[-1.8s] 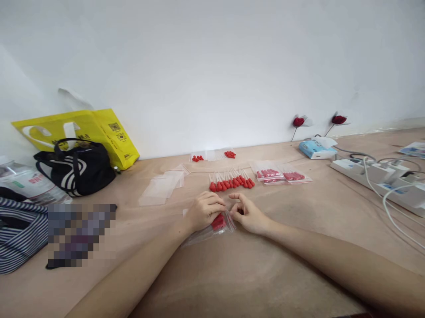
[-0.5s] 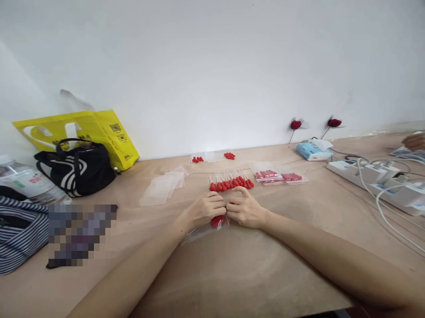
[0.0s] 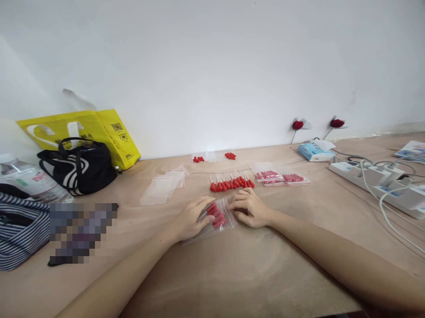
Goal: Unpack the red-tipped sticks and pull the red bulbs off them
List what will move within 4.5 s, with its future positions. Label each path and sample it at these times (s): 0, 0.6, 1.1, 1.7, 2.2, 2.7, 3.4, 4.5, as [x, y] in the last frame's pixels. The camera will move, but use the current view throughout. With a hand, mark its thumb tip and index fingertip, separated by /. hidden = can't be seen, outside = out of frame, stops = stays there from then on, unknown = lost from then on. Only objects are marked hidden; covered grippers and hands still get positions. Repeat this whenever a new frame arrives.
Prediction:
clear zip bag: [212, 221] [215, 213] [214, 212] [215, 215] stops
bunch of red-tipped sticks: [216, 216] [217, 210] [217, 210] [220, 213] [229, 207] [239, 206] [254, 176] [252, 181]
left hand: [213, 217]/[217, 201] [214, 219]/[217, 203] [213, 218]/[216, 204] [215, 226]/[217, 205] [214, 226]/[215, 205] stops
right hand: [235, 212]/[229, 212] [227, 216]/[222, 207] [225, 211]/[216, 202] [224, 224]/[222, 213] [230, 215]/[230, 211] [237, 213]/[234, 205] [252, 176]/[249, 173] [228, 212]/[228, 212]

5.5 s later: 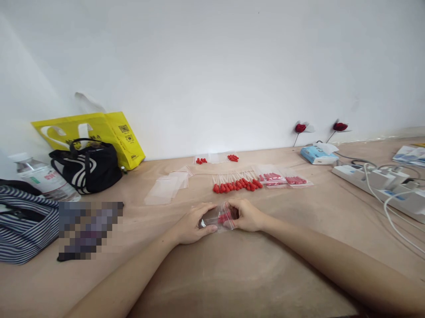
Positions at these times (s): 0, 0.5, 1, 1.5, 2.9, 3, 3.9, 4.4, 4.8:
clear zip bag: [218, 218] [218, 214] [207, 224] [169, 193] [165, 196] stops
clear zip bag: [270, 174] [270, 174] [270, 174] [270, 174] [261, 161] [246, 180] [218, 219] [212, 227] [212, 227]
red-tipped stick: [224, 217] [244, 193] [241, 178] hidden hidden hidden hidden hidden hidden
bunch of red-tipped sticks: hidden hidden hidden hidden [262, 161] [246, 180] [222, 217] [222, 221] [222, 222]
left hand: [216, 228]/[218, 207] [211, 218]/[214, 207] [205, 216]/[198, 211] [163, 191]/[157, 189] [195, 201]/[195, 196] [194, 198]/[195, 193] [215, 220]/[218, 205] [226, 205]/[233, 207] [230, 208]/[230, 212]
right hand: [225, 225]/[225, 217] [247, 192]/[246, 188] [239, 179]/[235, 175] [232, 183]/[231, 183] [270, 152]/[269, 158] [249, 164]/[251, 171] [232, 214]/[240, 221] stops

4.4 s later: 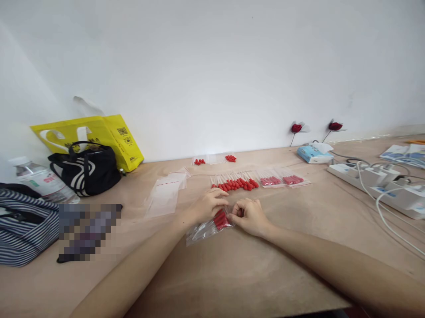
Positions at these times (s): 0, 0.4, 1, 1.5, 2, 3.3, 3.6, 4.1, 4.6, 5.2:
clear zip bag: [210, 226] [209, 227] [209, 227] [211, 226] [211, 227] [211, 226] [209, 234] [219, 216] [221, 216] [222, 213]
bunch of red-tipped sticks: [220, 221] [219, 221] [220, 221] [220, 221] [220, 221] [220, 217] [218, 218] [213, 214] [216, 217] [218, 213]
left hand: [223, 205]/[230, 207] [227, 207]/[227, 212] [225, 208]/[225, 212] [226, 207]/[225, 212] [224, 206]/[224, 211] [222, 204]/[223, 211] [222, 203]/[218, 207] [206, 203]/[203, 213] [211, 215]/[214, 213] [217, 219]/[221, 207]
right hand: [229, 215]/[236, 220] [229, 217]/[236, 221] [229, 217]/[236, 220] [230, 210]/[237, 215] [232, 213]/[231, 214] [233, 208]/[235, 217] [237, 206]/[232, 204] [230, 216]/[232, 210] [229, 232]/[226, 208] [229, 211]/[233, 207]

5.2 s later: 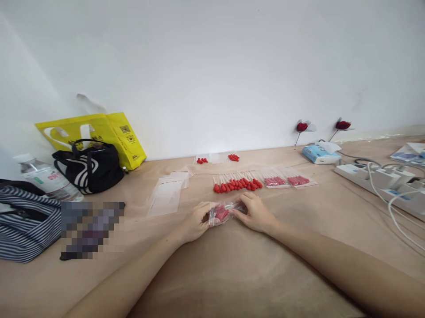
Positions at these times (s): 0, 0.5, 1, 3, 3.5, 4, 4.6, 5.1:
clear zip bag: [224, 213] [225, 213] [222, 210] [225, 206] [225, 207] [226, 208] [223, 204] [222, 211]
bunch of red-tipped sticks: [220, 213] [217, 215] [204, 210] [211, 186] [209, 187] [209, 187] [209, 187] hidden
red-tipped stick: hidden hidden hidden [219, 209] [219, 209] [218, 209] [184, 187] [211, 187]
left hand: [220, 220]/[224, 207] [218, 222]/[225, 209] [205, 212]/[212, 208] [222, 176]/[222, 173] [205, 183]/[204, 187] [213, 211]/[215, 209] [187, 189]/[184, 186] [214, 183]/[219, 182]
right hand: [232, 211]/[236, 207] [234, 210]/[237, 207] [240, 204]/[237, 207] [243, 203]/[243, 206] [243, 204]/[243, 206] [242, 205]/[243, 207] [240, 205]/[243, 209] [237, 217]/[228, 201]

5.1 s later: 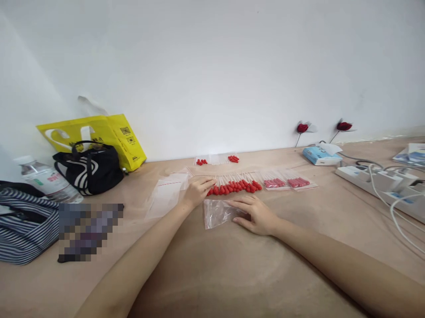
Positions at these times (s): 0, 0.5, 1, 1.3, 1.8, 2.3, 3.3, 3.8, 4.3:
clear zip bag: [221, 214] [221, 213] [222, 214] [220, 214] [216, 217] [165, 192] [163, 199] stops
clear zip bag: [274, 181] [274, 181] [274, 181] [274, 181] [274, 181] [272, 183] [229, 242] [230, 243] [233, 249]
bunch of red-tipped sticks: hidden hidden hidden hidden hidden hidden [234, 224] [225, 225] [225, 229]
left hand: [213, 185]/[218, 184] [216, 189]/[220, 181] [214, 208]/[207, 199] [208, 210]/[204, 202] [204, 217]/[205, 211] [155, 201]/[150, 192] [208, 202]/[213, 202] [215, 213]/[214, 211] [224, 218]/[221, 220]
right hand: [236, 220]/[228, 204] [236, 220]/[232, 208] [237, 220]/[229, 200] [238, 222]/[231, 194] [241, 229]/[232, 216] [269, 188]/[268, 180] [226, 207]/[230, 210] [230, 213]/[231, 211] [227, 212]/[225, 210]

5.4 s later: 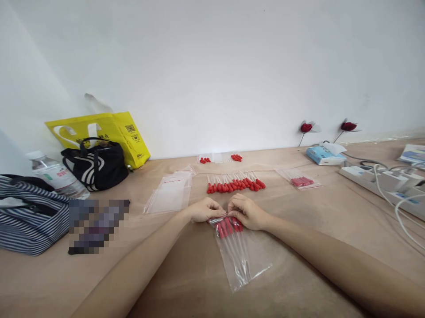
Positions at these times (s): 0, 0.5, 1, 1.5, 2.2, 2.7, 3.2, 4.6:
clear zip bag: [239, 250] [239, 249] [239, 247] [230, 214] [233, 218] [235, 216] [234, 213] [231, 215]
bunch of red-tipped sticks: [229, 229] [229, 229] [228, 227] [224, 213] [226, 217] [227, 216] [226, 214] [208, 212]
left hand: [230, 214]/[221, 222] [226, 214]/[222, 220] [227, 213]/[220, 218] [219, 210]/[213, 209] [216, 222]/[221, 207] [219, 222]/[226, 216] [224, 220]/[232, 211] [211, 220]/[212, 211]
right hand: [229, 213]/[231, 216] [227, 213]/[229, 216] [226, 214]/[231, 217] [236, 239]/[234, 200] [245, 234]/[233, 206] [245, 232]/[234, 207] [240, 224]/[232, 207] [245, 223]/[237, 207]

